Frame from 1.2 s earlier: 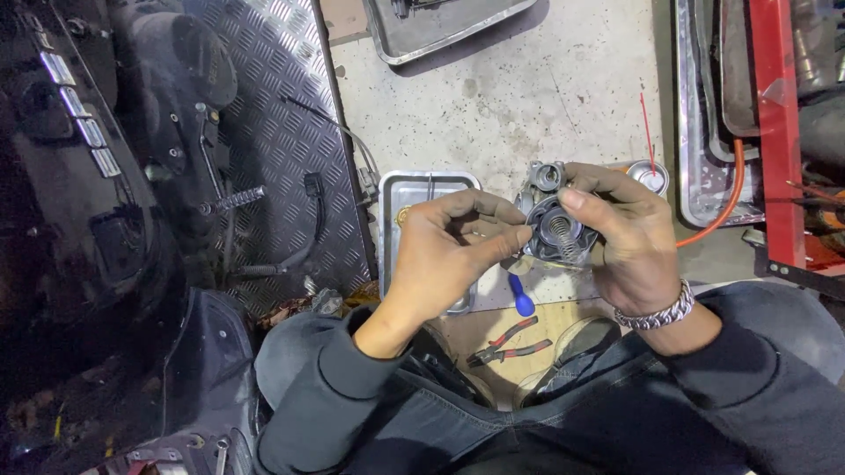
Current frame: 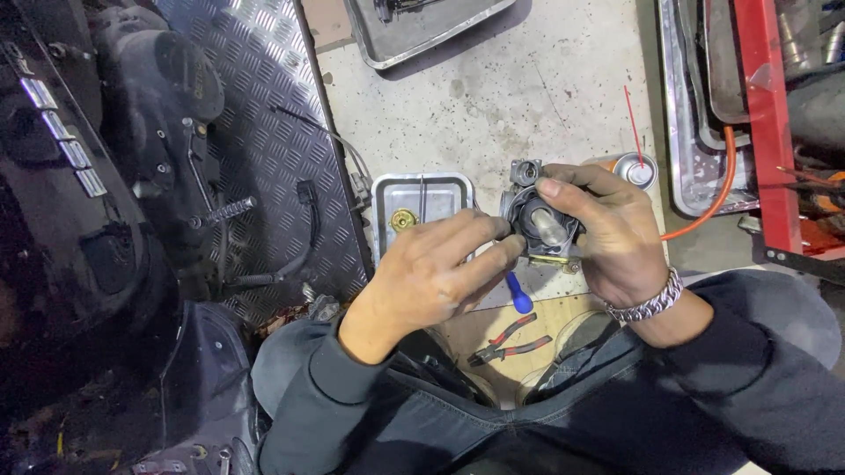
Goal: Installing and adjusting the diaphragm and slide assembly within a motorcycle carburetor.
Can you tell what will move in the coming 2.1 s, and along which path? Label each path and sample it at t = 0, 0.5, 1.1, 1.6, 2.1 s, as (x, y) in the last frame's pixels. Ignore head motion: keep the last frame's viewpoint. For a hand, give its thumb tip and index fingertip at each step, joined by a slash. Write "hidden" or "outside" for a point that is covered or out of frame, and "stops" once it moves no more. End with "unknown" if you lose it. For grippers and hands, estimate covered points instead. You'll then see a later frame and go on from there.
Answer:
metal carburetor with diaphragm and spring: (541, 220) (534, 223) (526, 210) (538, 210) (562, 202)
left hand: (512, 257)/(518, 247) (517, 267)/(514, 261) (507, 260)/(508, 252) (503, 264)/(509, 247) (520, 241)/(506, 201)
right hand: (546, 185)/(556, 187) (532, 193)/(542, 195) (550, 245)/(515, 192) (561, 257)/(543, 174) (582, 255)/(580, 162)

